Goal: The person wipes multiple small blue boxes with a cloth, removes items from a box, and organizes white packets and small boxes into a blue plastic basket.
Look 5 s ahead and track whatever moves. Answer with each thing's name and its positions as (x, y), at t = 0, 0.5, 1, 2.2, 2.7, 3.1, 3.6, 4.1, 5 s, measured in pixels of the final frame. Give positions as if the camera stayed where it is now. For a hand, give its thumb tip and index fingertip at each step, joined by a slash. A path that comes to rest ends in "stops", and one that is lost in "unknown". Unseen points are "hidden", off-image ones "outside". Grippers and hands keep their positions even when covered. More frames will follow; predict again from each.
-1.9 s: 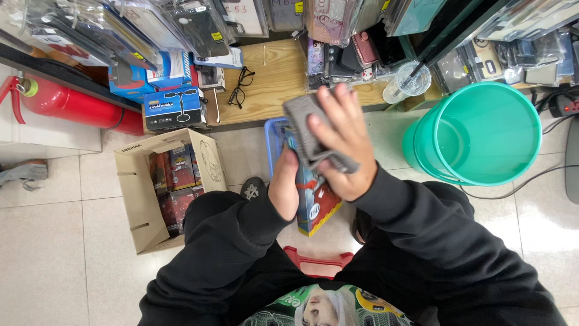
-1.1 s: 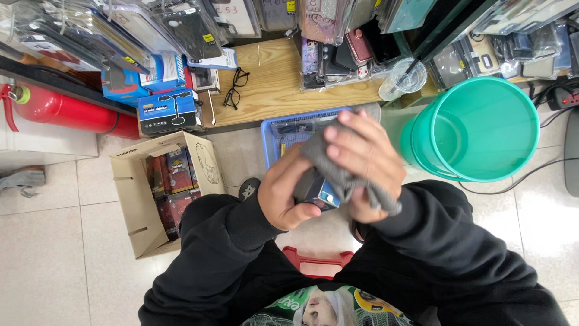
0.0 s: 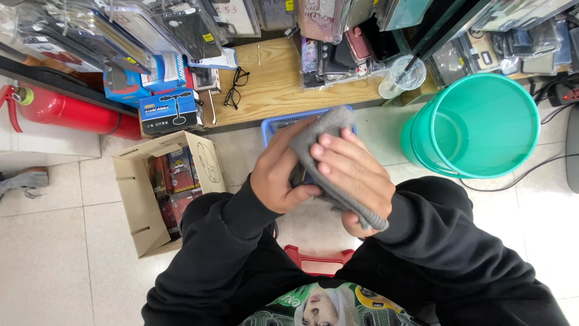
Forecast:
blue printed product box: (306, 172) (323, 162) (307, 162) (226, 119) (295, 154) (248, 130) (289, 150) (226, 112) (286, 133)
gray cloth: (330, 163) (349, 127) (323, 143) (315, 155) (331, 141) (306, 163) (327, 144) (303, 159) (355, 123)
left hand: (321, 195)/(318, 133) (316, 205)/(322, 137) (315, 163)/(313, 127) (177, 94)/(198, 81) (261, 112)/(261, 103) (211, 98)/(207, 85) (257, 128)/(263, 105) (165, 99)/(192, 87) (318, 156)/(297, 129)
right hand: (351, 224)/(317, 164) (361, 135)/(332, 109) (346, 191)/(309, 137) (331, 140)/(338, 133) (329, 167)/(318, 106) (304, 189)/(291, 138) (316, 156)/(317, 111) (289, 135)/(282, 122) (373, 102)/(335, 85)

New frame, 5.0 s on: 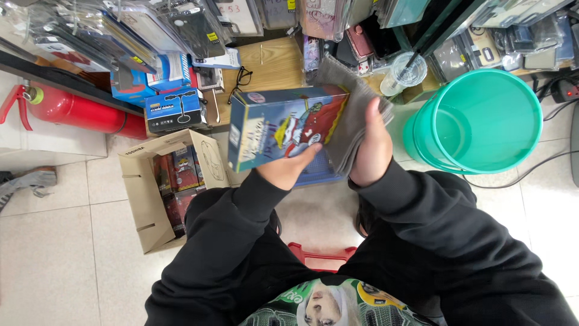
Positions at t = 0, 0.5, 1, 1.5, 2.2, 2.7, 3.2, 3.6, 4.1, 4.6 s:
blue printed product box: (288, 127) (271, 121) (295, 114) (284, 125) (298, 135) (235, 115) (310, 181) (272, 135) (310, 186) (266, 132)
gray cloth: (355, 113) (320, 159) (347, 132) (331, 153) (303, 147) (302, 178) (325, 139) (285, 209) (326, 136) (285, 204)
left hand: (319, 149)/(299, 123) (317, 138)/(288, 114) (324, 144)/(302, 117) (307, 157)/(290, 110) (279, 107)/(306, 103) (210, 92)/(222, 88) (300, 141)/(282, 99) (246, 106)/(252, 88) (307, 135)/(301, 107) (238, 99)/(230, 82)
right hand: (371, 91)/(335, 78) (317, 129)/(303, 123) (365, 90)/(321, 87) (322, 111)/(306, 111) (286, 197)/(275, 149) (313, 178)/(284, 154) (328, 190)/(305, 133) (302, 271)/(266, 222) (332, 178)/(309, 130) (294, 259)/(266, 213)

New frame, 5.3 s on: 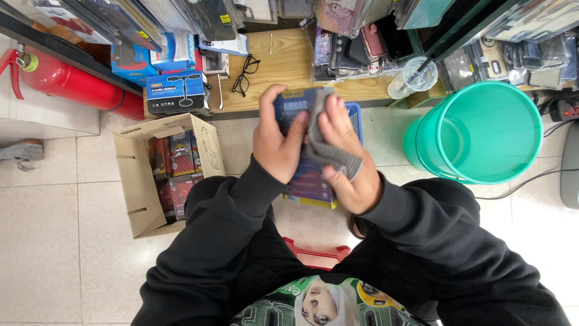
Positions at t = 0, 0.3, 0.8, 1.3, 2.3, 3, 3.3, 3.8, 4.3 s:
blue printed product box: (308, 149) (317, 157) (246, 100) (235, 90) (329, 174) (307, 119) (257, 96) (307, 133) (315, 179)
gray cloth: (327, 138) (345, 123) (305, 169) (317, 160) (343, 121) (315, 147) (287, 178) (347, 107) (333, 122)
left hand: (305, 109)/(285, 84) (319, 122)/(298, 92) (224, 75)/(194, 57) (187, 95)/(242, 53) (312, 136)/(327, 114) (267, 116)/(309, 100) (216, 89)/(271, 71) (294, 105)/(332, 96) (302, 126)/(318, 106)
right hand: (324, 168)/(319, 114) (338, 148)/(346, 91) (305, 196)/(299, 147) (336, 156)/(314, 119) (329, 152)/(330, 94) (294, 203)/(275, 161) (285, 237)/(257, 201) (338, 154)/(332, 98) (309, 172)/(300, 123)

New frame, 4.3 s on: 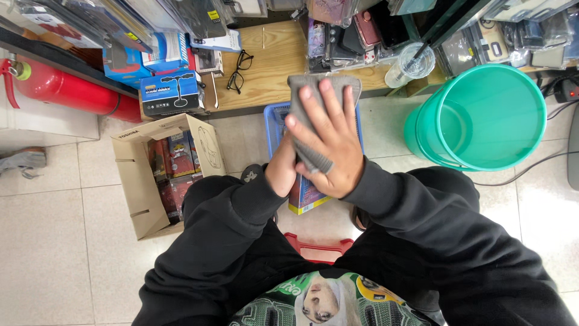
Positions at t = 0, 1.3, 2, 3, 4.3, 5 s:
blue printed product box: (308, 177) (253, 103) (314, 174) (232, 100) (290, 124) (282, 127)
gray cloth: (321, 118) (275, 181) (310, 110) (319, 135) (386, 86) (471, 174)
left hand: (292, 124)/(308, 102) (211, 90)/(275, 83) (298, 116)/(315, 105) (186, 91)/(218, 65) (272, 129)/(294, 88) (258, 118)/(285, 97)
right hand: (299, 170)/(287, 121) (271, 235)/(250, 200) (305, 165)/(295, 106) (323, 108)/(314, 106) (402, 67)/(405, 56) (474, 167)/(470, 167)

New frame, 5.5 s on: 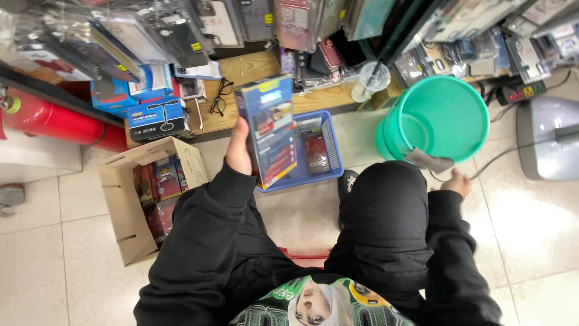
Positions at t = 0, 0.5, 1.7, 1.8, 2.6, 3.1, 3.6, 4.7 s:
blue printed product box: (270, 131) (280, 140) (263, 105) (259, 106) (273, 112) (288, 108) (269, 96) (291, 92)
left hand: (242, 114)/(273, 102) (261, 120)/(280, 98) (265, 127)/(269, 74) (262, 128)/(265, 76) (275, 127)/(286, 79) (290, 135)/(281, 87) (276, 123)/(254, 63) (288, 110)/(239, 69)
right hand: (455, 167)/(465, 174) (301, 108)/(300, 92) (292, 107)/(281, 78) (286, 108)/(275, 80) (299, 112)/(293, 88) (308, 95)/(301, 72) (285, 120)/(282, 108) (315, 84)/(324, 79)

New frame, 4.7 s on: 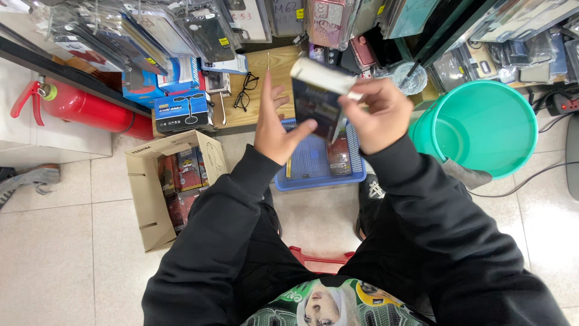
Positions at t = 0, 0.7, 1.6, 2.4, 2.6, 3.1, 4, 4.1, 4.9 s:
blue printed product box: (318, 101) (311, 84) (255, 82) (278, 94) (286, 99) (294, 158) (301, 168) hidden hidden
stack of white packets: hidden hidden (337, 87) (380, 67) (373, 75) (365, 80) (347, 124) (342, 143) (301, 124)
left hand: (314, 120)/(265, 75) (281, 103)/(277, 100) (208, 79)/(217, 82) (249, 103)/(248, 94) (276, 126)/(271, 124) (295, 173)/(287, 176) (321, 88)/(353, 118) (336, 125)/(367, 146) (298, 149)/(295, 117)
right hand: (345, 95)/(355, 90) (367, 70)/(366, 57) (349, 75)/(347, 72) (402, 56)/(407, 49) (395, 64)/(401, 57) (383, 68)/(386, 62) (369, 111)/(361, 100) (351, 136)/(353, 124) (303, 165)/(305, 173)

